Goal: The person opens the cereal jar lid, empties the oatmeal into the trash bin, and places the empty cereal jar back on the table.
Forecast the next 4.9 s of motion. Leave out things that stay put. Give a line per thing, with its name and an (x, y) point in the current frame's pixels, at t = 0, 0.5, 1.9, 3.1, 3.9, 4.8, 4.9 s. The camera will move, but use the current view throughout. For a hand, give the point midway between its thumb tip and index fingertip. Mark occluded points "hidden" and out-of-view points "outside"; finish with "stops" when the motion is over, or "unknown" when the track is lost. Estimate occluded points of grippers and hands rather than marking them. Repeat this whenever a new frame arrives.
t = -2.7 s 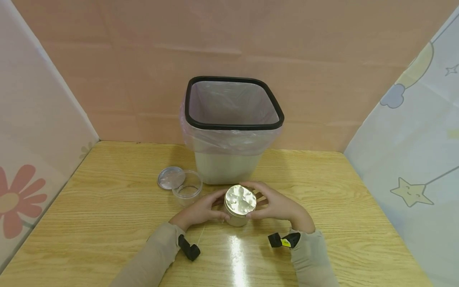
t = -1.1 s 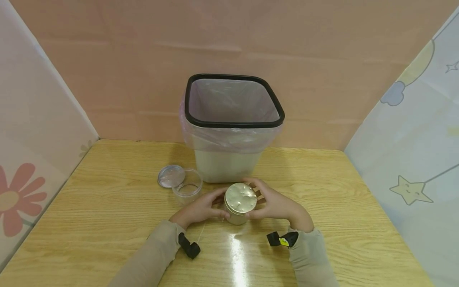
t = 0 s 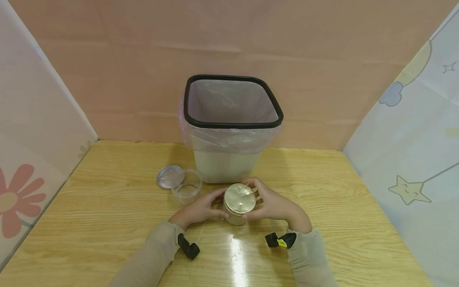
gold metal jar lid: (240, 198) (240, 198) (240, 197) (240, 197) (242, 195) (258, 182) (259, 180)
right hand: (246, 200) (246, 199) (247, 197) (245, 199) (246, 197) (262, 183) (265, 183)

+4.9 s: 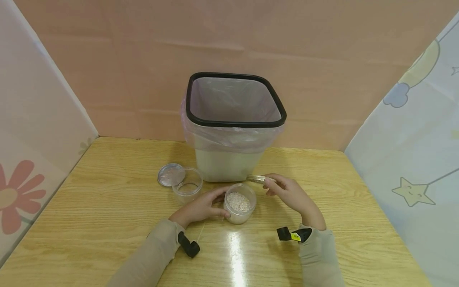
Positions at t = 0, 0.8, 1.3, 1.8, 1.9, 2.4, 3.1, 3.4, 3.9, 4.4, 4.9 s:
gold metal jar lid: (261, 179) (264, 184) (268, 185) (268, 189) (266, 192) (269, 195) (268, 198) stops
right hand: (266, 183) (273, 180) (278, 180) (278, 184) (279, 187) (281, 191) (280, 193) (280, 194) (278, 190) (257, 198) (249, 206)

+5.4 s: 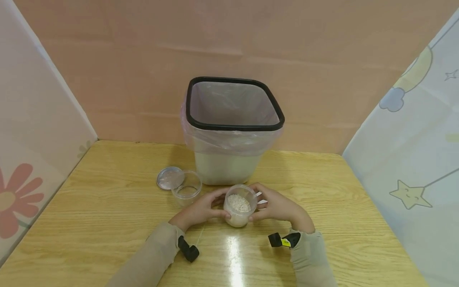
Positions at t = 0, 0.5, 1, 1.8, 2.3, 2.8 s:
clear plastic oatmeal jar: (240, 206) (244, 199) (248, 191) (252, 179) (261, 168) (272, 149)
left hand: (237, 204) (240, 196) (242, 189) (243, 176) (250, 164) (256, 147)
right hand: (249, 206) (256, 200) (258, 192) (267, 180) (280, 169) (294, 146)

